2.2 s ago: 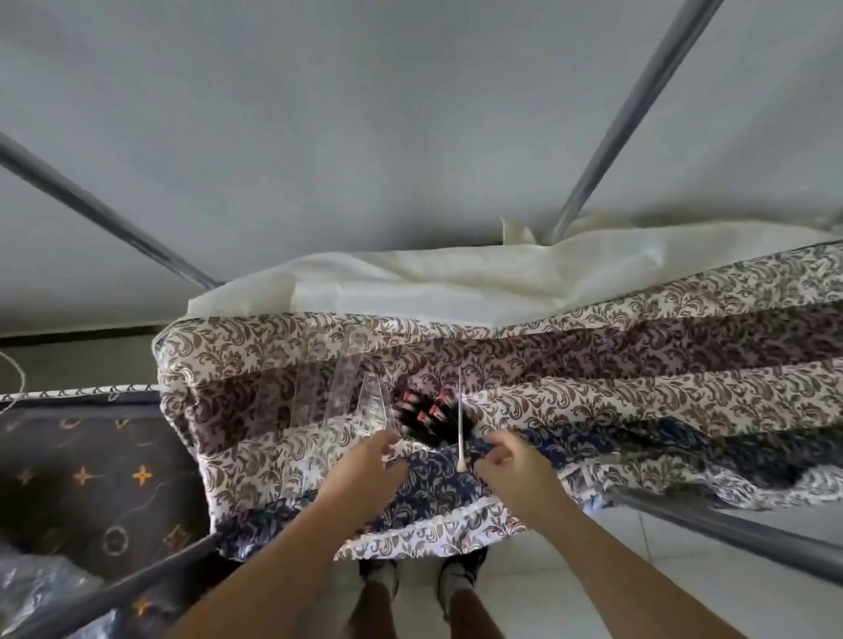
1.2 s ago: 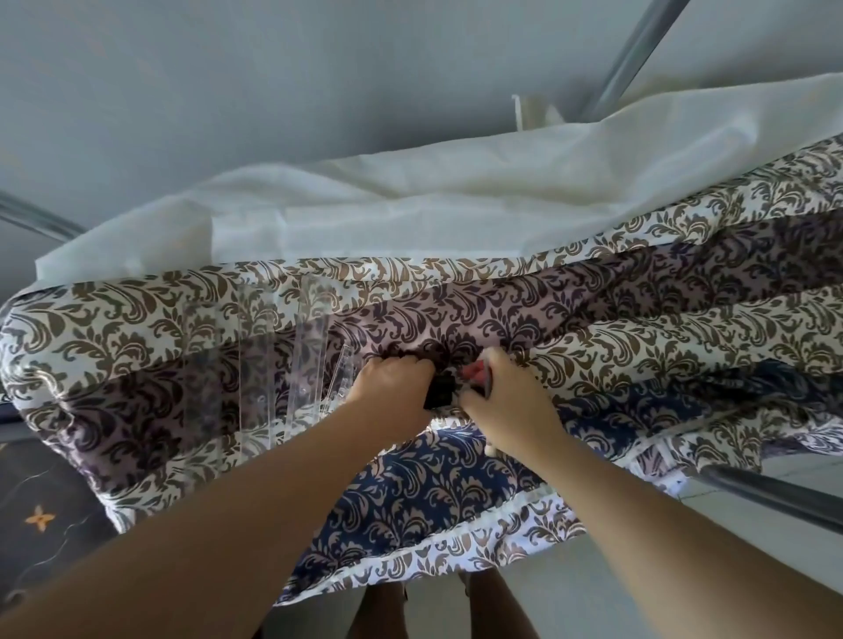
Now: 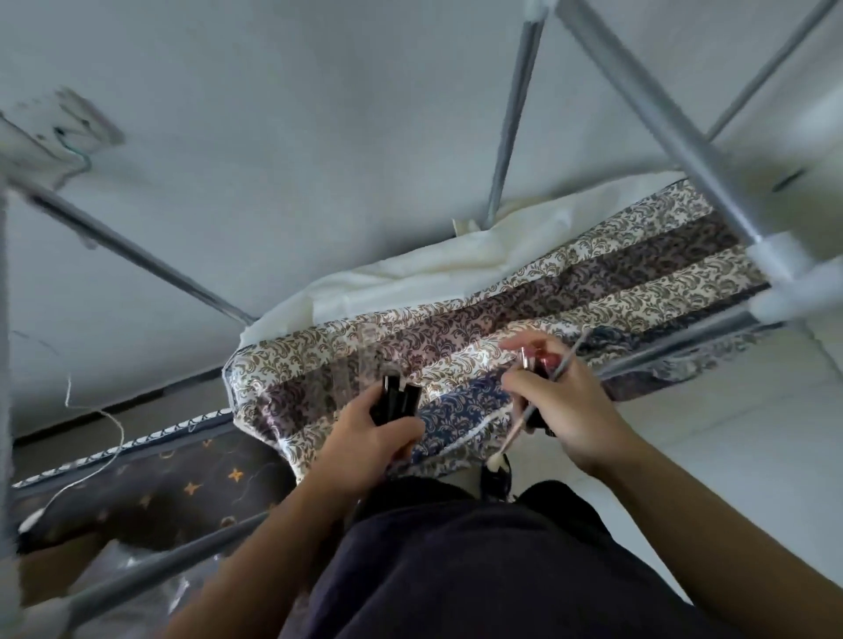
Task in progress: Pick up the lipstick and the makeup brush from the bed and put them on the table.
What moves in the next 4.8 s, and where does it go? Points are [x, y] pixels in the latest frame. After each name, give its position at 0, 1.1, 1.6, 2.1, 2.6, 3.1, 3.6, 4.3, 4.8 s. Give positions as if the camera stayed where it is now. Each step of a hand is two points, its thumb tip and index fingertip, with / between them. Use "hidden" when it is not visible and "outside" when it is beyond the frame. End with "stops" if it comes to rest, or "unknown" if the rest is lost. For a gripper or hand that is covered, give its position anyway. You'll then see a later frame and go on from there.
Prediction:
bunch of black lipsticks: [395, 401] outside outside hidden hidden hidden hidden hidden hidden
bunch of black lipsticks: [540, 389] outside outside hidden hidden hidden hidden hidden hidden
makeup brush: [540, 398] outside outside hidden hidden hidden hidden hidden hidden
left hand: [423, 425]/[412, 411] outside outside unknown
right hand: [499, 379]/[497, 353] outside outside unknown

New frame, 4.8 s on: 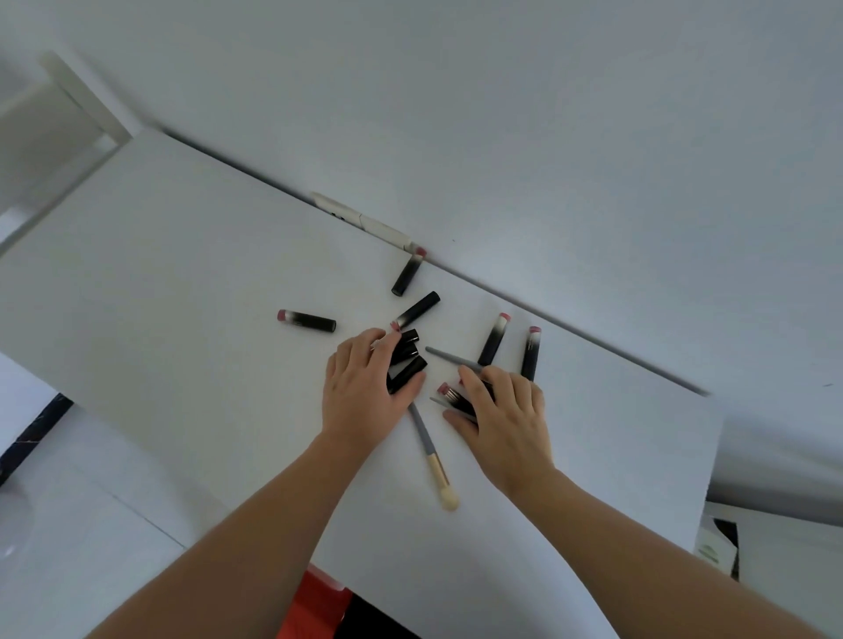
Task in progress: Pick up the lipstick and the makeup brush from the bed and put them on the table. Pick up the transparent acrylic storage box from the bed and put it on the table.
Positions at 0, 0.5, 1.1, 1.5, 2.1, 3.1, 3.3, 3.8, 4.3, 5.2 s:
bunch of black lipsticks: [456, 399] [470, 394] [486, 391] stops
makeup brush: [440, 403] [481, 396] [512, 411] stops
left hand: [417, 373]/[390, 335] [401, 361]/[389, 333] outside/[353, 605] outside unknown
right hand: [454, 408]/[471, 373] [471, 398]/[486, 372] outside/[687, 626] outside outside unknown

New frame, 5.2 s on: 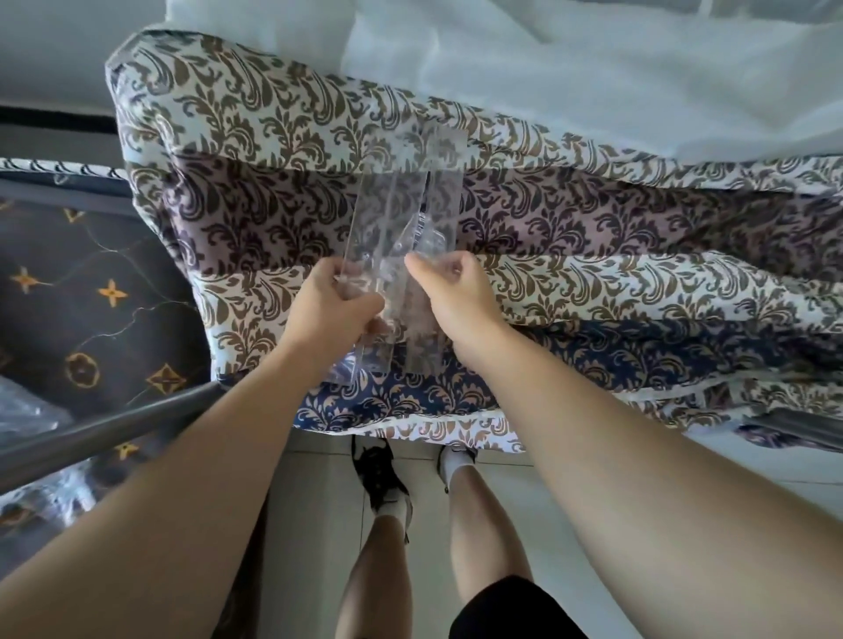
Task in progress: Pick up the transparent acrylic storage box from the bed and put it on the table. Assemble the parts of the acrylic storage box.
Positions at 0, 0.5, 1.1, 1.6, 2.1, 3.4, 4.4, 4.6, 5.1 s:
pair of long clear acrylic trays: [375, 250] [335, 205] hidden hidden hidden hidden hidden hidden hidden
long clear acrylic tray: [435, 244] [710, 319] hidden hidden hidden hidden hidden hidden outside
small clear acrylic side panel: [415, 257] [680, 371] hidden hidden hidden hidden hidden hidden hidden
small clear acrylic side panel: [415, 257] [674, 389] hidden hidden hidden hidden hidden hidden hidden
left hand: [378, 303]/[363, 275] [334, 350]/[304, 285] unknown
right hand: [410, 251]/[430, 265] [707, 366]/[668, 364] unknown

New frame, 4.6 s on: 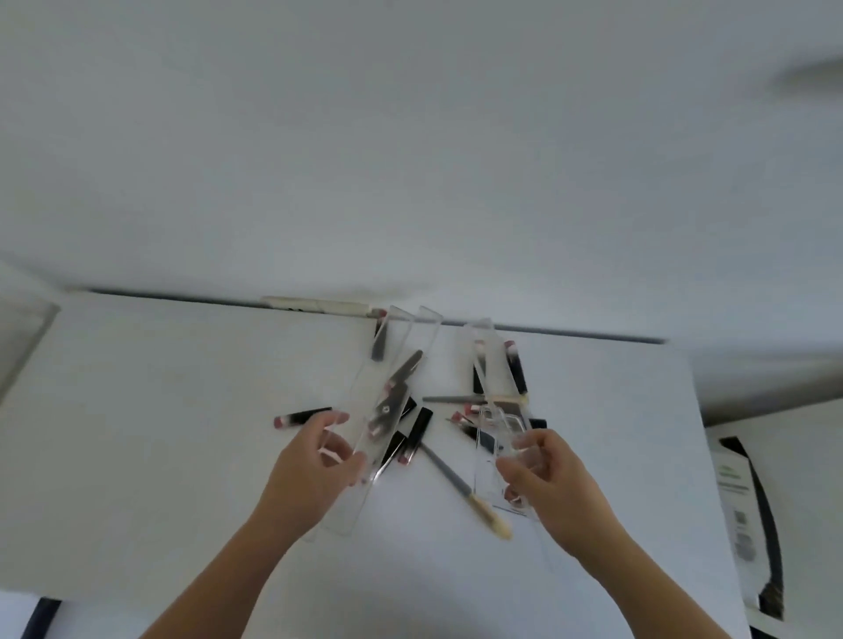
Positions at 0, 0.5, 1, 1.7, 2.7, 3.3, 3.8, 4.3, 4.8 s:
pair of long clear acrylic trays: [373, 422] [366, 403] [360, 408] [338, 430] [324, 421] stops
long clear acrylic tray: [511, 428] [463, 393] [462, 410] [439, 423] [504, 405] [497, 416] [466, 445] [485, 413] [436, 407]
small clear acrylic side panel: [504, 458] [469, 436] [457, 437] [434, 460] [446, 461] [441, 452] [440, 440] [396, 417] [290, 403]
small clear acrylic side panel: [504, 465] [470, 442] [459, 436] [447, 436] [473, 449] stops
left hand: [364, 455]/[353, 419] [367, 432]/[350, 402] [365, 422]/[348, 395] [351, 425]/[325, 388] [454, 472]/[462, 410] [448, 465]/[462, 400] [448, 462]/[463, 422] [389, 390]/[404, 393] [280, 366]/[294, 371]
right hand: [499, 457]/[512, 447] [460, 435]/[476, 420] [455, 428]/[471, 412] [451, 436]/[466, 457] [504, 405]/[501, 392] [495, 416]/[493, 396] [464, 453]/[469, 425] [489, 424]/[486, 405] [449, 442]/[451, 408]

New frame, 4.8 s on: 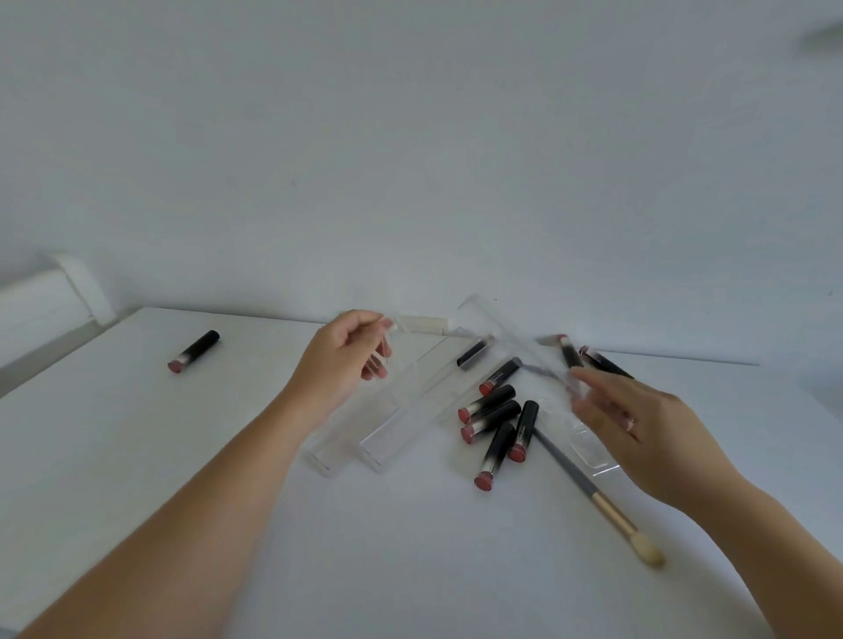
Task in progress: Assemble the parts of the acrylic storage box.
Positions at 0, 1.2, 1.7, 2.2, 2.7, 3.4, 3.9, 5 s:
single black lipstick with pink end: [194, 350] [213, 336] [343, 334] [447, 345] [542, 385] [535, 394] stops
long clear acrylic tray: [553, 369] [542, 401] [542, 403] [566, 379] [592, 372] [582, 379] [584, 376] [625, 395]
small clear acrylic side panel: [395, 345] [415, 411] [415, 411] [415, 411] [422, 407] [432, 401] [404, 408] [449, 377]
left hand: [378, 325]/[391, 332] [209, 340]/[202, 349] [351, 335]/[354, 339] [454, 347]/[467, 334] [550, 385]/[538, 374] [444, 423]/[438, 361] [418, 382]/[425, 349] [441, 333]/[450, 333]
right hand: [578, 405]/[568, 376] [555, 428]/[547, 399] [559, 430]/[553, 399] [583, 408]/[580, 382] [602, 395]/[603, 375] [592, 401]/[597, 378] [592, 402]/[593, 377] [638, 354]/[586, 370]

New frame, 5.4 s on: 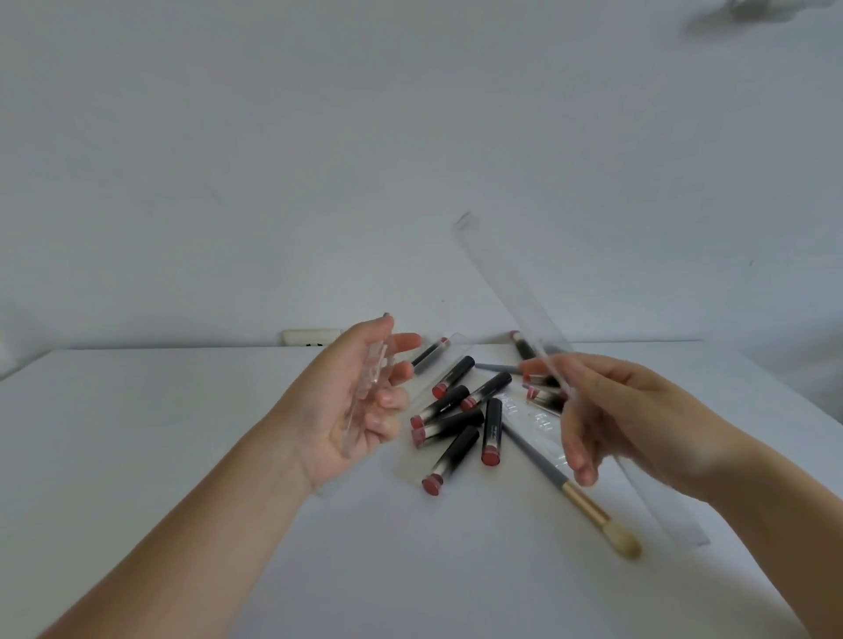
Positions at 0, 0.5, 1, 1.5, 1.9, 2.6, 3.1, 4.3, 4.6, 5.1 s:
long clear acrylic tray: [573, 375] [571, 358] [614, 342] [610, 345] [602, 356] [603, 358] [606, 351] [510, 379] stops
small clear acrylic side panel: [369, 393] [466, 383] [603, 455] [628, 484] stops
small clear acrylic side panel: [543, 432] [543, 432] [543, 432] [557, 425] [556, 421] [558, 410] [543, 359] [389, 349] [390, 346] [391, 357]
left hand: [398, 322]/[422, 348] [499, 405]/[468, 352] [644, 491]/[616, 418] [538, 416]/[546, 391] [547, 425]/[545, 397] [542, 441]/[545, 399] [515, 369]/[503, 353] [392, 309]/[411, 325] [393, 319]/[408, 317] [394, 305]/[411, 327]
right hand: [561, 354]/[523, 370] [573, 339]/[544, 377] [620, 315]/[587, 353] [621, 323]/[587, 357] [607, 333]/[580, 368] [607, 333]/[578, 371] [611, 327]/[583, 360] [534, 402]/[519, 376] [546, 405]/[523, 381] [527, 405]/[521, 373]

